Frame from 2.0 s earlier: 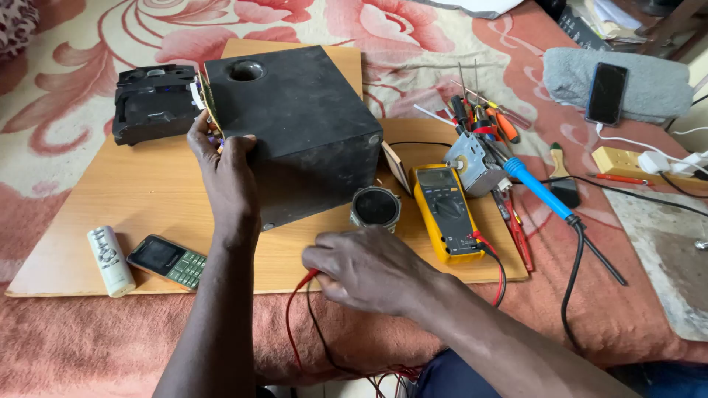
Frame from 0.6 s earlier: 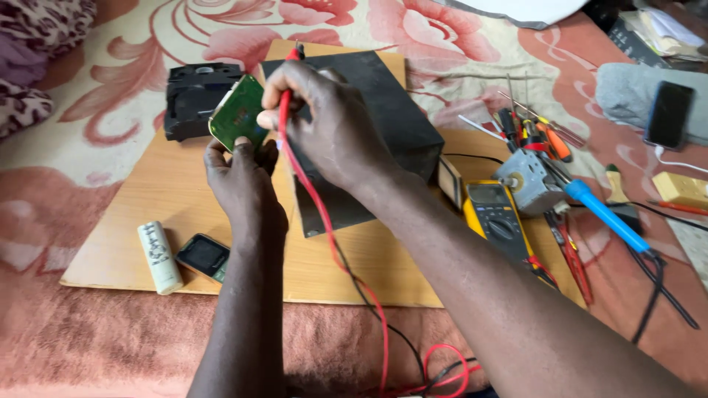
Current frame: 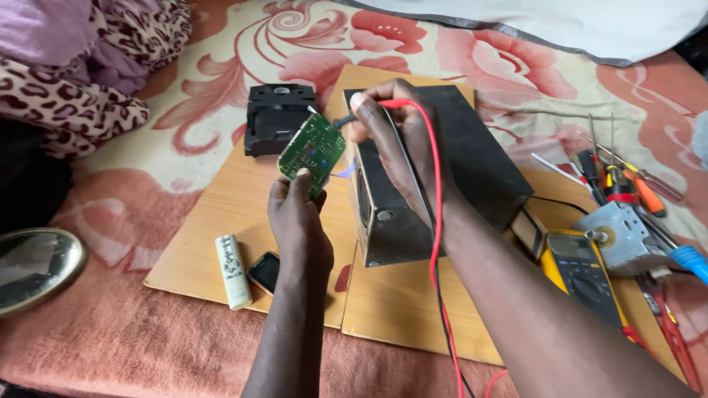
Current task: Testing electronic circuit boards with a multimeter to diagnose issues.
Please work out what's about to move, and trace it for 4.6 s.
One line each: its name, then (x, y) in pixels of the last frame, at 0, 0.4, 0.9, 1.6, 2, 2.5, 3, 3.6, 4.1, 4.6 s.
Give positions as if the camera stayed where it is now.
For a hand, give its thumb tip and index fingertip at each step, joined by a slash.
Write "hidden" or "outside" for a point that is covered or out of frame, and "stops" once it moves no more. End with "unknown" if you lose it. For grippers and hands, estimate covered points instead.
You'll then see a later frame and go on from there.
green circuit board: (312, 154) (302, 166) (313, 177) (313, 174) (319, 174) (311, 166) (302, 192) (311, 198) stops
red multimeter probe: (387, 104) (379, 130) (350, 137) (366, 152) (368, 143) (343, 138) (329, 164) (344, 154) stops
black multimeter probe: (347, 119) (333, 135) (337, 152) (323, 169) (274, 188) (256, 192) (252, 213) (239, 214) (236, 222) (238, 224)
left hand: (307, 168)/(305, 168) (308, 187)/(283, 179) (294, 191)/(289, 175) (323, 176)/(308, 160) (281, 166)/(296, 170) (265, 159)/(285, 170) (281, 188)/(281, 193) (282, 178)/(280, 180) (272, 177)/(273, 191) (270, 178)/(273, 193)
right hand: (352, 102)/(352, 103) (344, 117)/(331, 119) (348, 141)/(344, 132) (325, 154)/(321, 161) (343, 146)/(349, 132) (331, 157)/(325, 131) (317, 195)/(318, 177) (333, 164)/(330, 159) stops

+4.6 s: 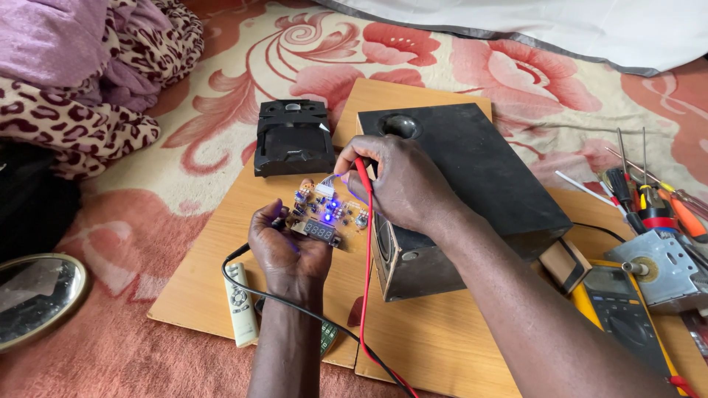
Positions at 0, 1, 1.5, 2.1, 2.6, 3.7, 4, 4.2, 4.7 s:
green circuit board: (327, 216) (325, 210) (314, 208) (306, 205) (312, 198) (312, 175) (313, 184) (316, 182) (327, 162)
red multimeter probe: (362, 170) (362, 170) (350, 181) (353, 177) (361, 169) (362, 164) (357, 172) (359, 166) (373, 148)
black multimeter probe: (248, 247) (246, 251) (242, 248) (244, 243) (240, 225) (241, 229) (243, 207) (252, 207) (244, 241)
left hand: (282, 196)/(285, 212) (280, 198)/(283, 217) (281, 208)/(280, 221) (284, 204)/(292, 213) (249, 193)/(250, 194) (246, 180)/(255, 197) (256, 166)/(249, 173) (271, 167)/(272, 179) (262, 195)/(263, 208)
right hand: (348, 181)/(341, 177) (342, 186)/(330, 172) (345, 210)/(318, 178) (337, 188)/(320, 175) (332, 178)/(327, 166) (343, 172)/(329, 147) (346, 171)/(333, 149) (344, 168)/(329, 140) (362, 152)/(347, 127)

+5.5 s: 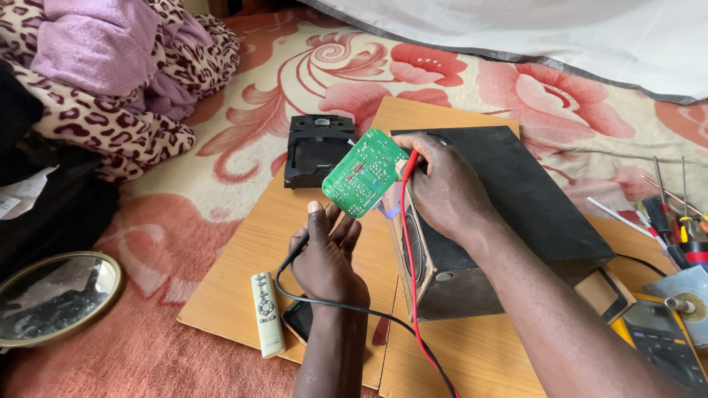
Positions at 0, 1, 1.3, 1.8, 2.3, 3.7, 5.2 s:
green circuit board: (364, 172) (358, 214) (366, 219) (368, 218) (368, 218) (360, 217) (361, 220)
red multimeter probe: (410, 165) (387, 187) (391, 191) (391, 189) (392, 188) (427, 197) (427, 203)
black multimeter probe: (298, 249) (310, 224) (312, 219) (315, 221) (314, 222) (299, 230) (302, 237)
left hand: (317, 202)/(319, 218) (340, 187)/(336, 201) (348, 179)/(345, 195) (352, 189)/(345, 205) (350, 188)/(344, 202) (326, 190)/(321, 210) (330, 199)/(322, 218)
right hand: (402, 165)/(389, 141) (370, 190)/(364, 164) (370, 195)/(362, 171) (370, 194)/(365, 169) (372, 195)/(366, 171) (401, 202)/(390, 195) (414, 207)/(406, 206)

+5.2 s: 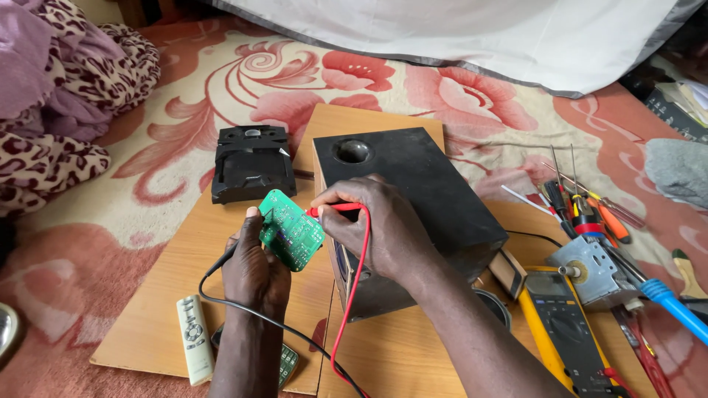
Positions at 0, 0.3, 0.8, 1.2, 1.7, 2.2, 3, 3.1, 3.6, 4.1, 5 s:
red multimeter probe: (334, 208) (336, 208) (337, 209) (341, 212) (340, 214) (337, 211) (339, 212) (339, 213) (335, 184) (344, 189) (343, 193)
black multimeter probe: (229, 253) (229, 253) (228, 255) (222, 260) (220, 266) (222, 262) (223, 263) (222, 263) (223, 253) (228, 250) (230, 250)
left hand: (254, 212)/(250, 231) (253, 211)/(250, 230) (252, 212)/(250, 228) (249, 209)/(248, 223) (254, 210)/(259, 216) (250, 214)/(252, 219) (253, 211)/(257, 216) (252, 213)/(256, 217) (247, 211)/(245, 227) stops
right hand: (321, 213)/(315, 213) (323, 211)/(319, 213) (324, 213)/(322, 216) (326, 215)/(330, 219) (326, 217)/(328, 219) (322, 215)/(320, 216) (323, 216)/(323, 219) (323, 216)/(325, 218) (325, 191)/(314, 178) (335, 191)/(329, 197) (332, 195)/(329, 198)

